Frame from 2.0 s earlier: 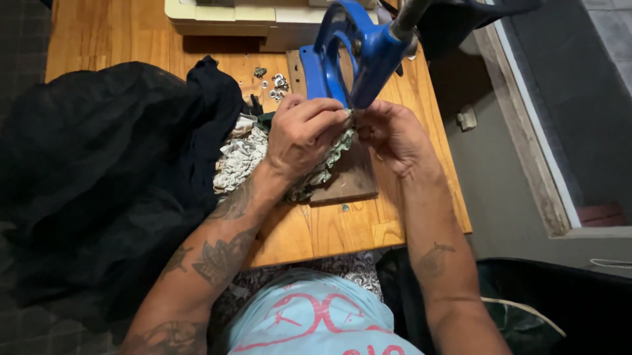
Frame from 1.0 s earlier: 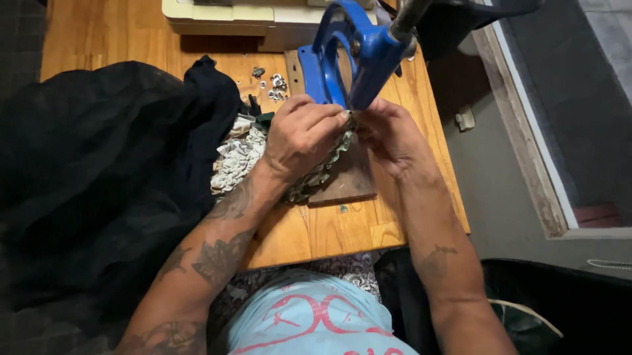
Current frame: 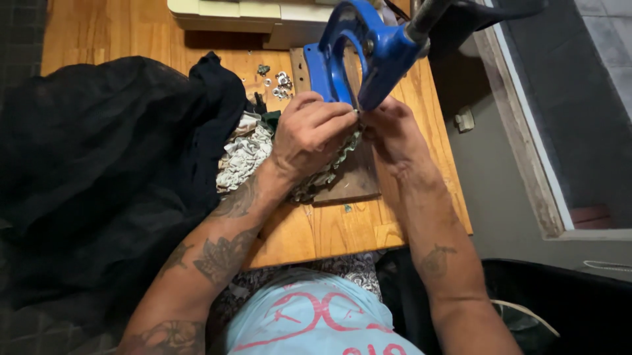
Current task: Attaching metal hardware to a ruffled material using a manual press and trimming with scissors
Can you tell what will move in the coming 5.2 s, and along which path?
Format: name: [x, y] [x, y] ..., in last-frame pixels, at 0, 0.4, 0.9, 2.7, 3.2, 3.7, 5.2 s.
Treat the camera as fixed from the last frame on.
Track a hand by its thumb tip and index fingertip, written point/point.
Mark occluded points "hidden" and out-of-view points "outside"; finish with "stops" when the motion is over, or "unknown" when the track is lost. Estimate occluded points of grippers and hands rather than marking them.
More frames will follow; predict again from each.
green and white ruffled garment with black skirt: [284, 167] [285, 168] [286, 168] [274, 167] [277, 173] [300, 189] [306, 184]
metal lever of the blue hand press: hidden hidden hidden hidden hidden [532, 78] outside
left hand: [351, 123]/[356, 118] [354, 118]/[358, 117] [356, 119]/[356, 115] [356, 122]/[355, 110] [358, 126]/[358, 112] [353, 139]/[351, 124] [354, 140]/[352, 127]

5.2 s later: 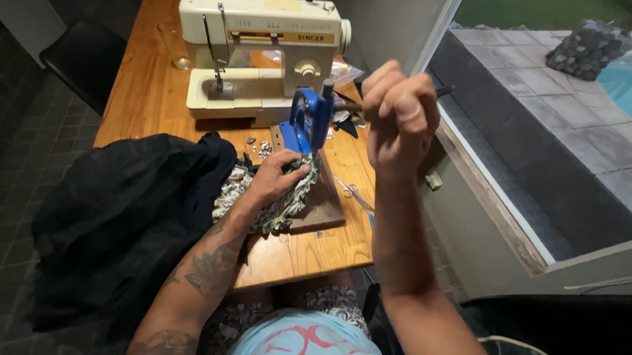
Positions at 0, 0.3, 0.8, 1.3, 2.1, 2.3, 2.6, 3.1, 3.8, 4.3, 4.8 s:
green and white ruffled garment with black skirt: [276, 205] [275, 207] [274, 206] [273, 204] [272, 203] [272, 203] [274, 195] [293, 193] [288, 203] [283, 179] [263, 200]
metal lever of the blue hand press: [380, 101] [355, 58] [338, 78] hidden hidden hidden hidden hidden hidden hidden hidden
left hand: [308, 168]/[307, 162] [308, 167]/[308, 160] [306, 165]/[307, 158] [301, 167]/[296, 165] [254, 164]/[260, 162] [251, 142]/[254, 145] [253, 134]/[246, 135] [233, 158]/[238, 142] [236, 147]/[244, 146] unknown
right hand: [402, 97]/[388, 116] [383, 19]/[373, 26] [345, 48]/[330, 58] [323, 158]/[331, 151] [331, 182]/[337, 181] [333, 179]/[338, 177] [355, 171]/[359, 167] [395, 173]/[398, 170] [378, 196]/[383, 201] [382, 160]/[386, 159] [353, 193]/[354, 189]

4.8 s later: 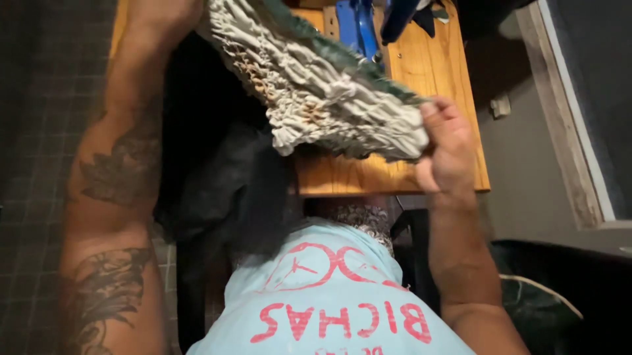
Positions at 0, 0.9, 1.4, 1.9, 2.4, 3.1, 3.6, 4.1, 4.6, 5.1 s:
green and white ruffled garment with black skirt: [311, 99] [293, 112] [324, 120] [323, 103] [320, 110] [334, 111] [331, 129] [340, 140] [337, 130] [305, 141]
right hand: [427, 105]/[428, 100] [379, 139]/[378, 125] [389, 149]/[390, 140] [384, 154]/[393, 153] [387, 151]/[392, 147] [390, 142]/[381, 137] [392, 145]/[375, 132] [405, 123]/[398, 125] [398, 125]/[390, 127] [372, 130]/[368, 132]

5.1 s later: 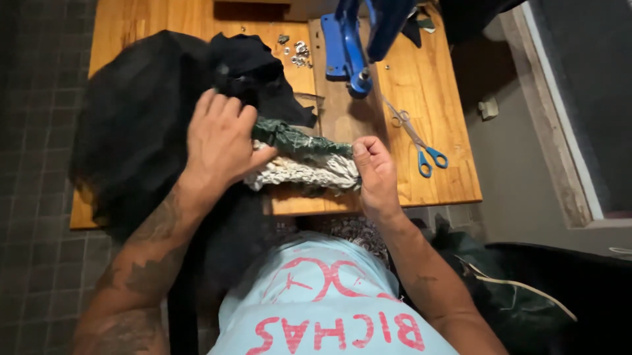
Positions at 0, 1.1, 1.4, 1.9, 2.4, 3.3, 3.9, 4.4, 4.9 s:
green and white ruffled garment with black skirt: [294, 158] [295, 164] [298, 164] [294, 164] [307, 159] [308, 164] [302, 169] [305, 165] [288, 166]
left hand: [275, 147]/[246, 121] [331, 141]/[335, 137] [331, 135]/[336, 137] [340, 160]/[342, 135] [325, 130]/[341, 121] [327, 135]/[338, 138] [341, 147]/[342, 139] [333, 136]/[333, 139] [334, 142]/[331, 142]
right hand: [362, 145]/[358, 146] [363, 139]/[357, 139] [356, 144]/[351, 140] [357, 141]/[353, 139] [366, 141]/[361, 143] [363, 144]/[361, 143] [355, 146]/[355, 143] [358, 142]/[365, 127] [336, 118]/[332, 103]

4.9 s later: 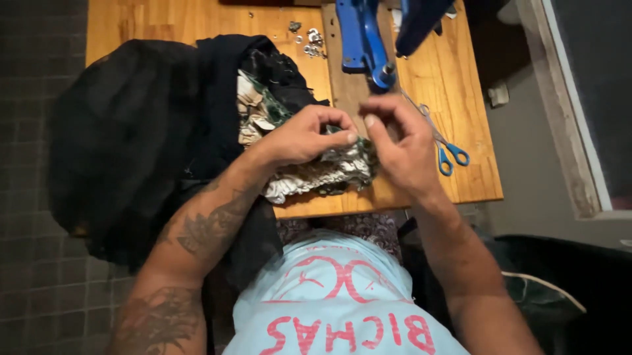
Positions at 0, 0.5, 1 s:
right hand: [363, 118]/[360, 103] [326, 18]/[312, 15] [315, 34]/[319, 27]

